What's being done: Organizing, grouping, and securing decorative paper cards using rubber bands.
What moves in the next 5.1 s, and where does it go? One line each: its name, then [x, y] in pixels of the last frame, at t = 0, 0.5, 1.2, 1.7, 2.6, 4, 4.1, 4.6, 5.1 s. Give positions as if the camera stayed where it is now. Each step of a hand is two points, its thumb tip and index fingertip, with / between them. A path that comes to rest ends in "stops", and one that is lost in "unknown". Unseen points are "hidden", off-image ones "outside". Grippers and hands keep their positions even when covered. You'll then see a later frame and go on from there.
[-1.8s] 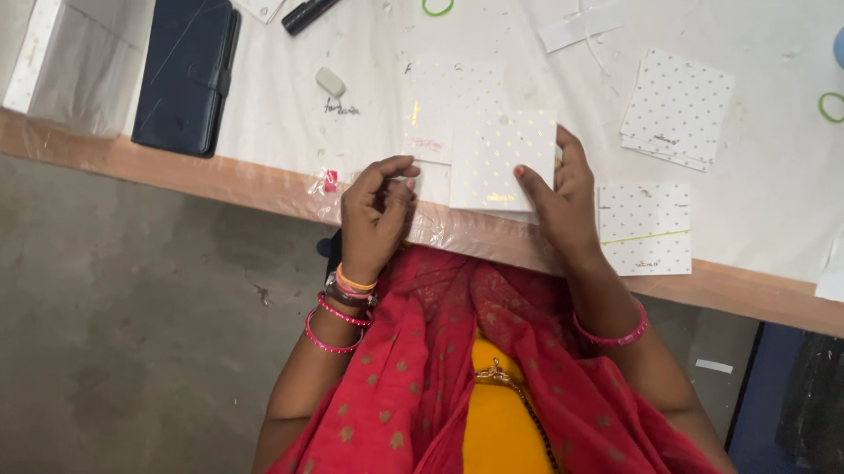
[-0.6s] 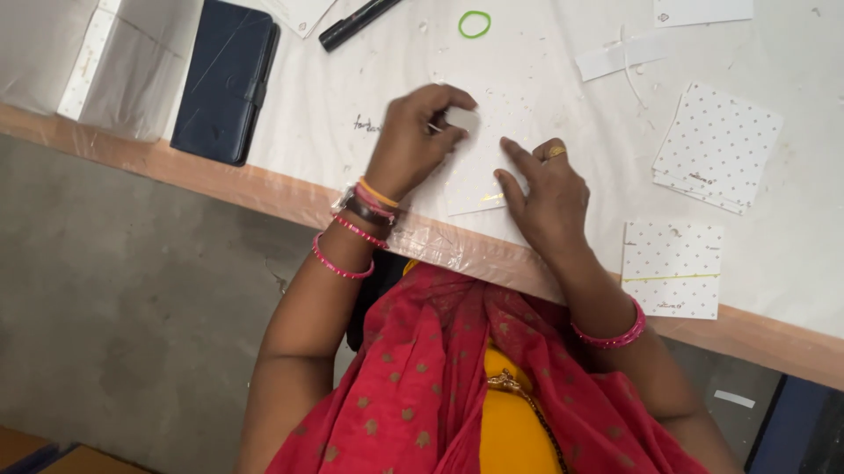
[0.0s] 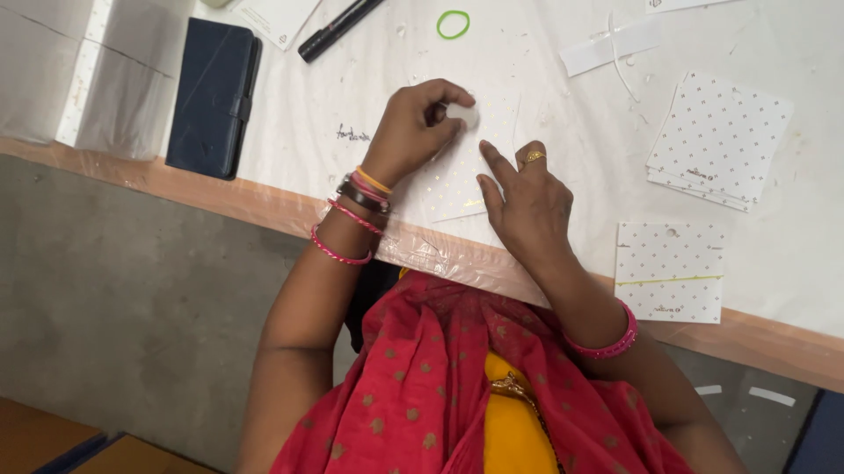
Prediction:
small white eraser: [463, 115] [389, 128] [319, 174] hidden hidden [405, 145] [437, 130] [462, 134] [475, 142]
left hand: [457, 123]/[464, 102] [384, 127]/[403, 103] [303, 146]/[328, 163] [309, 174]/[326, 206] [297, 193]/[293, 181] [413, 148]/[412, 123] [442, 132]/[442, 109] [462, 141]/[464, 127] [466, 142]/[470, 131]
right hand: [482, 179]/[485, 144] [480, 181]/[485, 147] [487, 179]/[490, 145] [491, 177]/[495, 142] [493, 172]/[499, 143] [475, 187]/[482, 154] stops

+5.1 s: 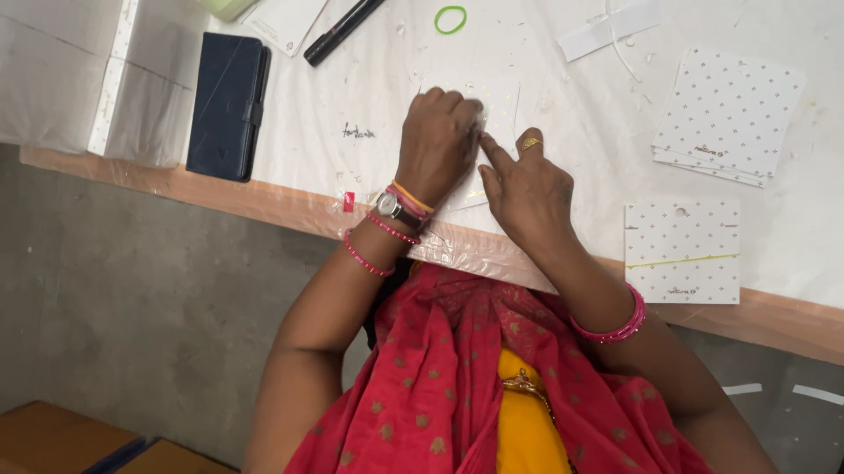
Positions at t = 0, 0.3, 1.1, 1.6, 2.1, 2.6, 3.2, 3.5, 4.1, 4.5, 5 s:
small white eraser: [480, 118] [466, 112] [430, 96] [460, 119] [457, 120] [471, 113] [425, 114] [402, 115] [359, 116] stops
white polka-dot card: [479, 153] [476, 153] [468, 157] [469, 159] [466, 160] [469, 160] [470, 156] [470, 154] [475, 145] [509, 161] [511, 186]
left hand: [472, 122]/[475, 110] [470, 122]/[473, 116] [434, 95]/[433, 81] [459, 122]/[465, 110] [453, 119]/[458, 110] [463, 115]/[466, 107] [458, 115]/[459, 113] [456, 116]/[459, 114] [368, 110]/[354, 86] [372, 138]/[311, 90] [448, 207]/[447, 188]
right hand: [483, 170]/[484, 136] [482, 170]/[484, 136] [481, 171]/[482, 138] [480, 171]/[480, 138] [479, 170]/[479, 137] [479, 170]/[479, 135] [480, 171]/[482, 136] [479, 168]/[481, 133] [487, 161]/[508, 114] [531, 179]/[535, 165] [547, 197]/[548, 197]

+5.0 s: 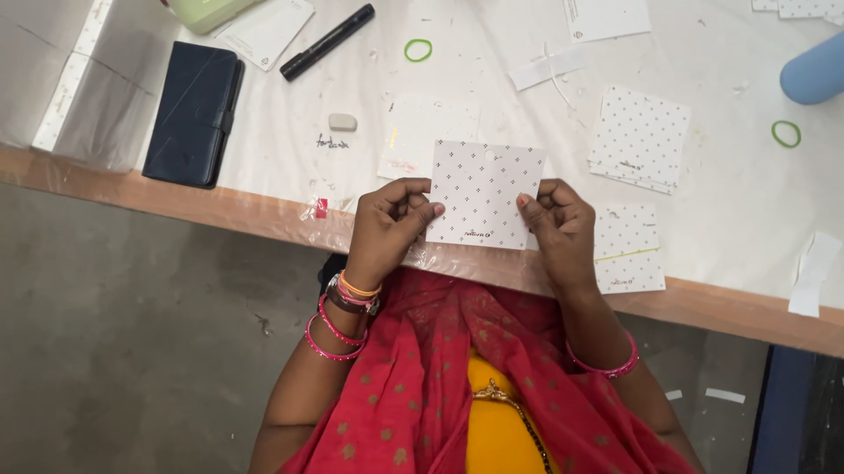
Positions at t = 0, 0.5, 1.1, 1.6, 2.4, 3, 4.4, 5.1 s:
white polka-dot card: [485, 195] [501, 195] [637, 124] stops
white polka-dot card: [609, 13] [609, 13] [609, 13] [609, 13] outside [580, 19] [503, 202] [478, 195]
left hand: [437, 207]/[434, 191] [425, 199]/[431, 190] [415, 206]/[416, 192] [418, 205]/[420, 190] [421, 211]/[424, 196] [414, 216]/[418, 204] [446, 247]/[438, 243] [425, 216]/[430, 205]
right hand: [523, 197]/[524, 198] [539, 200]/[539, 189] [715, 153]/[758, 124] [630, 177]/[661, 71] [570, 43]/outside [629, 12]/[632, 23] [531, 215]/[525, 193] [528, 206]/[530, 177]

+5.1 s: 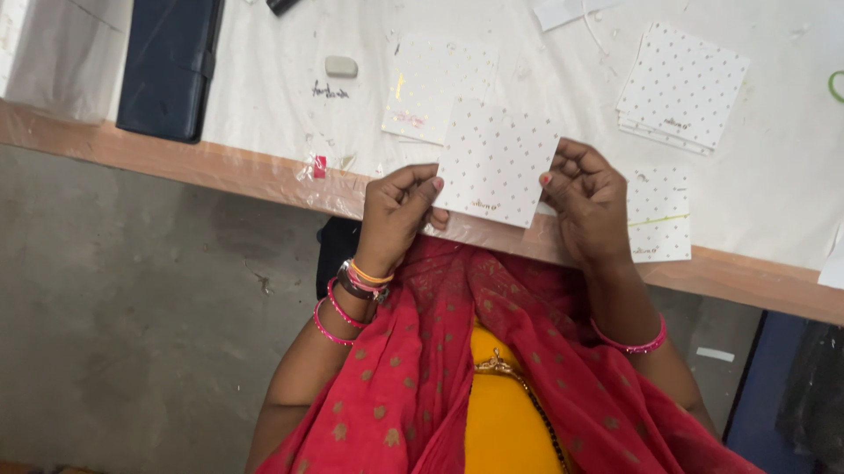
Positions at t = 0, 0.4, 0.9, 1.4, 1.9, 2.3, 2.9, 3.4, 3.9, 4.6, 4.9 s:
white polka-dot card: [496, 162] [493, 193] [506, 163] [397, 92] [445, 89] [445, 89] [445, 89] [445, 89] hidden hidden hidden
white polka-dot card: hidden hidden hidden hidden hidden outside outside outside [451, 95] stops
left hand: [437, 184]/[443, 172] [423, 179]/[431, 167] [441, 195]/[453, 189] [350, 121]/[339, 112] [429, 83]/[386, 19] [625, 326]/[642, 321] [402, 209]/[403, 196] [415, 196]/[410, 183] [418, 188]/[417, 178] [416, 185]/[413, 173] [413, 185]/[412, 171]
right hand: [549, 175]/[552, 143] [542, 189]/[551, 196] [545, 178]/[561, 183] [538, 187]/[551, 167] [377, 310]/[364, 273] [390, 306]/[383, 283] outside outside [465, 92]/[466, 71] [657, 158]/[694, 40] [654, 156]/[684, 56]

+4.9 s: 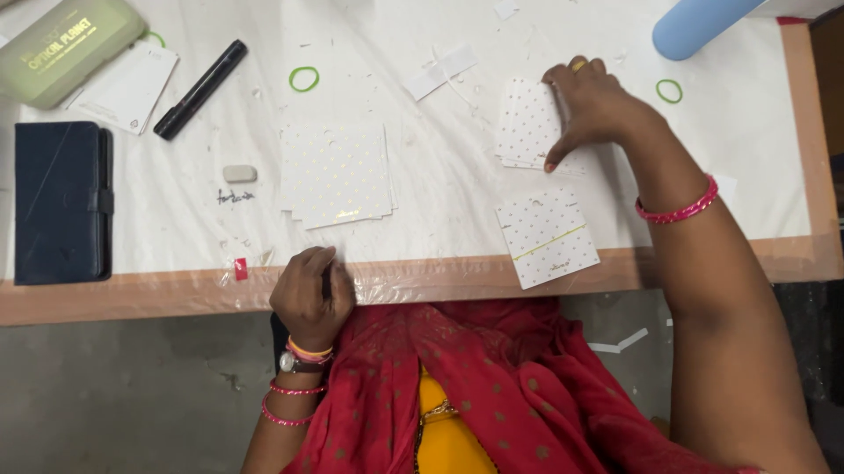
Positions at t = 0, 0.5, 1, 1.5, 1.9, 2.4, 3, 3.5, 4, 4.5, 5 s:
white polka-dot card: [531, 121] [550, 123] [514, 142] [520, 141] [479, 164] [451, 184] [435, 207] [410, 226] [387, 245] [382, 242] [296, 243]
stack of polka-dot cards: [531, 125] [548, 126] [513, 144] [520, 143] [478, 168] [448, 189] [432, 217] [414, 240] [383, 267] [449, 243] [423, 239]
left hand: [334, 259]/[328, 247] [337, 260]/[332, 250] [361, 254]/[352, 230] [496, 166]/[462, 104] [441, 162]/[444, 136] [426, 188]/[409, 150] [401, 203]/[388, 174] [380, 225]/[352, 160] [372, 256]/[338, 189] [331, 227]/[319, 217] [247, 273]/[255, 272]
right hand: [550, 170]/[549, 80] [566, 117]/[576, 80] [572, 121]/[556, 104] [533, 139]/[545, 105] [522, 150]/[514, 124] [501, 175]/[492, 161] [490, 191]/[475, 183] [474, 206]/[462, 192] [461, 217]/[451, 208] [463, 220]/[455, 203] [472, 209]/[471, 193]

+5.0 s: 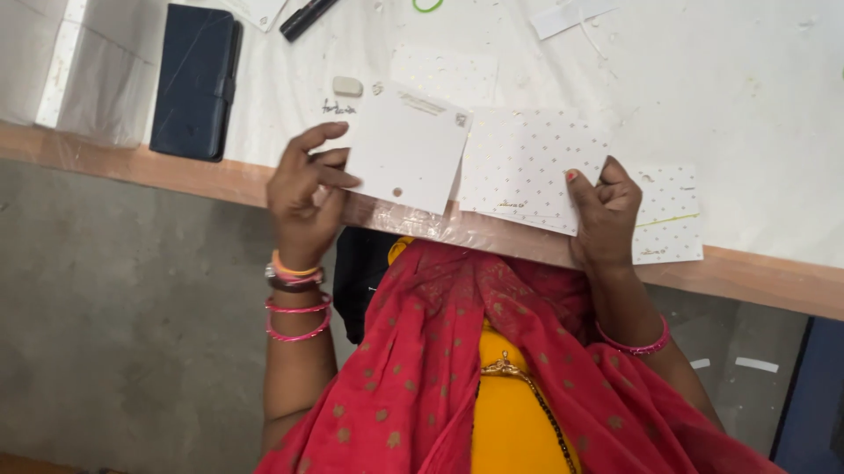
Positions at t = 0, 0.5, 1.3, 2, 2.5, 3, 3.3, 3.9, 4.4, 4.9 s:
white polka-dot card: [407, 147] [397, 144] [391, 172] [389, 163] [410, 145] [441, 110] stops
stack of polka-dot cards: [533, 170] [555, 162] [554, 165] [547, 175] [546, 189] [482, 233] [485, 216] [492, 197] [506, 184] [514, 177]
green rubber band: [427, 3] [427, 3] [427, 3] [427, 3] [427, 3] [427, 3] [427, 3] [427, 3] [427, 3] outside
left hand: [344, 182]/[352, 180] [347, 182]/[347, 185] [327, 155]/[322, 141] [332, 148]/[327, 133] [348, 134]/[336, 106] [374, 93]/[358, 61] [445, 230]/[434, 172] [447, 214]/[437, 153] [442, 199]/[450, 148] outside
right hand: [570, 173]/[573, 156] [592, 167]/[595, 171] [599, 174]/[595, 153] [589, 179]/[584, 162] [590, 186]/[586, 167] [520, 227]/[515, 211] [529, 214]/[521, 199] [528, 204]/[529, 180] [531, 194]/[546, 164] [540, 189]/[552, 154]

